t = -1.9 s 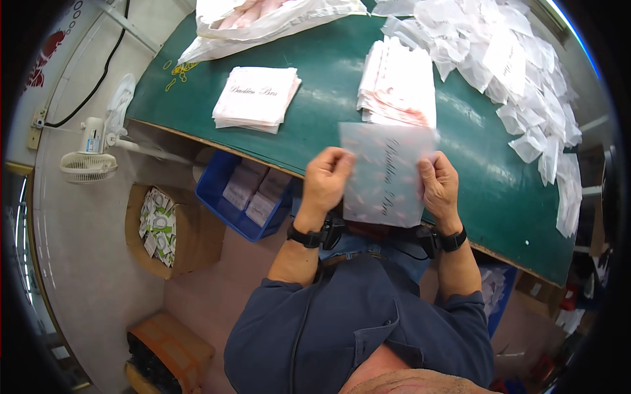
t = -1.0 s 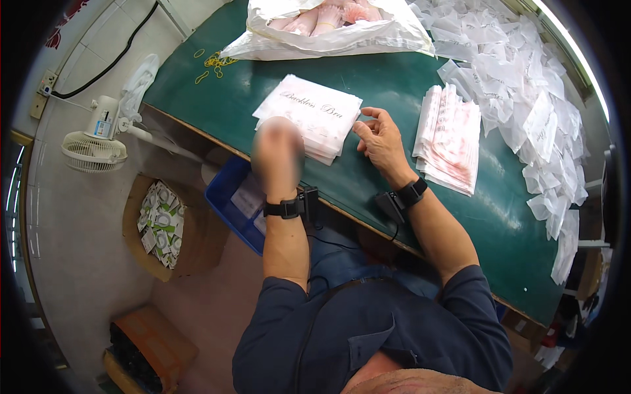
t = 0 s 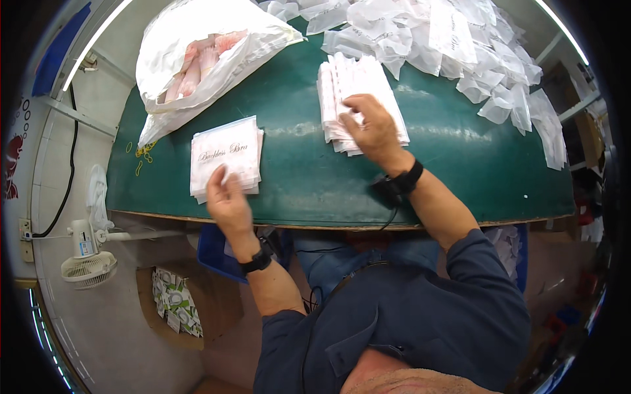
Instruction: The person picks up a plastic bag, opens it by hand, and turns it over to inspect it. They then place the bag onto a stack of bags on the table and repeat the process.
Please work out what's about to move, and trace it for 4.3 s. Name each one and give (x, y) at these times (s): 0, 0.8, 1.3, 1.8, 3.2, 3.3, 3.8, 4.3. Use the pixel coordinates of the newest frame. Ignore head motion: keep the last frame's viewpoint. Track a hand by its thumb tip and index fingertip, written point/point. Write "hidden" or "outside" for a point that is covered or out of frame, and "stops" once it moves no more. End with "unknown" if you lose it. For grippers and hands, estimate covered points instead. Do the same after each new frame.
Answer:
left hand: (236, 173)/(227, 166) (328, 110)/(327, 94) (336, 107)/(328, 93) (338, 116)/(328, 105) (329, 121)/(321, 116) (329, 120)/(322, 115) (332, 120)/(326, 115) (334, 126)/(322, 117)
right hand: (341, 121)/(341, 107) (374, 120)/(375, 110) (387, 100)/(389, 97) (381, 113)/(379, 111) (366, 116)/(374, 106) (366, 115)/(373, 105) (373, 115)/(375, 106) (369, 112)/(374, 114)

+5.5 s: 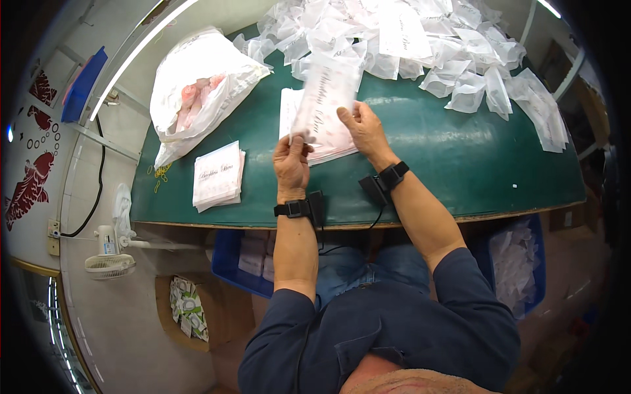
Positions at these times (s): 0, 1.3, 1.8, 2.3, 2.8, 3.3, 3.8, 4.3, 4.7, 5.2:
frosted printed plastic bag: (325, 103) (357, 206) (364, 201) (355, 220) (346, 227) (345, 246) (343, 247) (342, 233) (352, 228) hidden
left hand: (295, 138)/(296, 132) (344, 186)/(345, 182) (335, 184)/(330, 179) (344, 202)/(344, 197) (322, 215)/(324, 212) (346, 233)/(345, 223) (330, 227)/(335, 229) (307, 228)/(312, 229) (308, 215)/(314, 213) (324, 194)/(322, 194)
right hand: (342, 109)/(346, 112) (358, 183)/(358, 187) (369, 176)/(370, 180) (352, 209)/(361, 208) (357, 216)/(362, 222) (347, 224)/(354, 228) (347, 231)/(359, 234) (371, 215)/(376, 223) (375, 173)/(381, 176) (335, 121)/(354, 122)

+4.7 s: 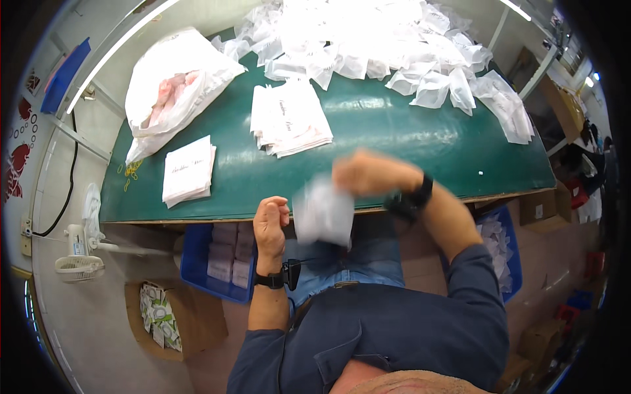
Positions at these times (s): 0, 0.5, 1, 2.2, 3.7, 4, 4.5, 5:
frosted printed plastic bag: (291, 109) (289, 106) (298, 101) (318, 200) (309, 205) (308, 214) (312, 216) (312, 209)
left hand: (279, 200)/(285, 199) (294, 181)/(292, 182) (293, 182)/(290, 181) (315, 190)/(317, 186) (292, 197)/(304, 184) (290, 196)/(301, 182) (291, 199)/(298, 195) (306, 207)/(306, 201)
right hand: (345, 156)/(350, 160) (305, 112)/(324, 114) (325, 105)/(333, 106) (327, 182)/(327, 184) (309, 211)/(312, 207) (317, 215)/(314, 212) (322, 209)/(321, 210) (311, 221)/(317, 212)

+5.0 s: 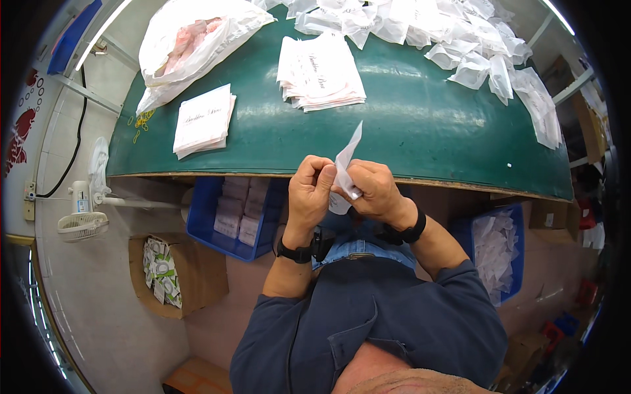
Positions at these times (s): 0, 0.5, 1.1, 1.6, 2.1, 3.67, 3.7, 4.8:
frosted printed plastic bag: (344, 172) (337, 184) (327, 187) (347, 55) hidden hidden hidden hidden
frosted printed plastic bag: (324, 70) (324, 70) (324, 70) (323, 68) (321, 67) (344, 112) stops
left hand: (331, 170)/(331, 164) (328, 179)/(324, 165) (290, 176)/(297, 176) (291, 157)/(295, 160) (315, 151)/(311, 154) (324, 129)/(313, 124) (326, 130)/(314, 124) (339, 133)/(321, 119)
right hand: (336, 186)/(343, 177) (346, 181)/(358, 183) (360, 181)/(371, 190) (371, 86)/(374, 93) (337, 71)/(352, 70) (373, 110)/(379, 110) (373, 110)/(380, 110) (374, 110)/(385, 111)

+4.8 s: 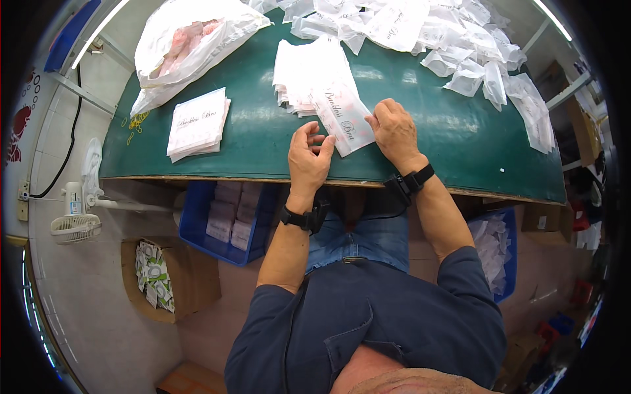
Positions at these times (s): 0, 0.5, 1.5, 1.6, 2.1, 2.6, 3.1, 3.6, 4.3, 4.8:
frosted printed plastic bag: (342, 117) (341, 129) (334, 171) (332, 176) (337, 183) (337, 191) (347, 195) (335, 192) (395, 34) (386, 39)
frosted printed plastic bag: hidden hidden (343, 123) (343, 123) (343, 123) (343, 123) (343, 123) (343, 123) (343, 123) (326, 119)
left hand: (334, 139)/(315, 124) (335, 134)/(327, 122) (331, 165)/(328, 154) (333, 166)/(331, 154) (337, 167)/(332, 160) (328, 177)/(331, 174) (328, 183)/(331, 183) (309, 188)/(313, 187) (307, 145)/(300, 139) (321, 137)/(299, 123)
right hand: (369, 116)/(380, 116) (351, 169)/(360, 160) (354, 152)/(349, 137) (350, 153)/(342, 141) (346, 160)/(352, 154) (339, 176)/(346, 176) (347, 190)/(353, 187) (348, 197)/(364, 199) (389, 51)/(395, 66) (351, 123)/(359, 124)

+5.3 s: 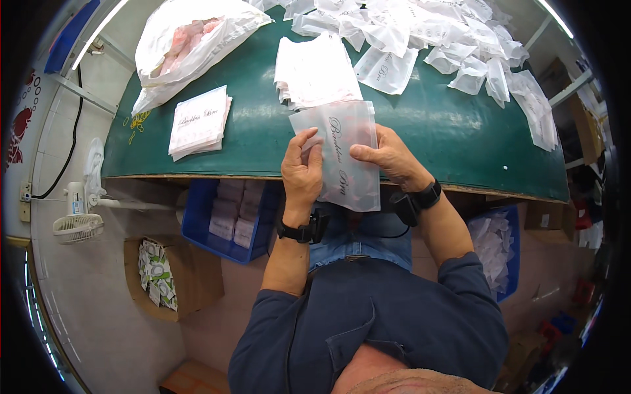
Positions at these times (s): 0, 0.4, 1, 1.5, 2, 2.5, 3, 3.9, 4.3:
frosted printed plastic bag: (339, 154) (337, 163) (344, 173) (346, 183) (337, 192) (336, 205) (390, 23) (386, 33) (386, 33)
left hand: (321, 147)/(313, 131) (320, 153)/(316, 140) (336, 164)/(331, 153) (336, 176)/(340, 171) (314, 177)/(318, 175) (303, 181)/(312, 188) (297, 159)/(300, 162) (319, 149)/(314, 152) (322, 149)/(316, 152)
right hand: (353, 142)/(346, 139) (349, 156)/(347, 160) (340, 174)/(348, 170) (340, 198)/(350, 188) (347, 187)/(364, 189) (356, 188)/(371, 195) (409, 34)/(410, 45) (350, 72)/(358, 76) (350, 77)/(360, 78)

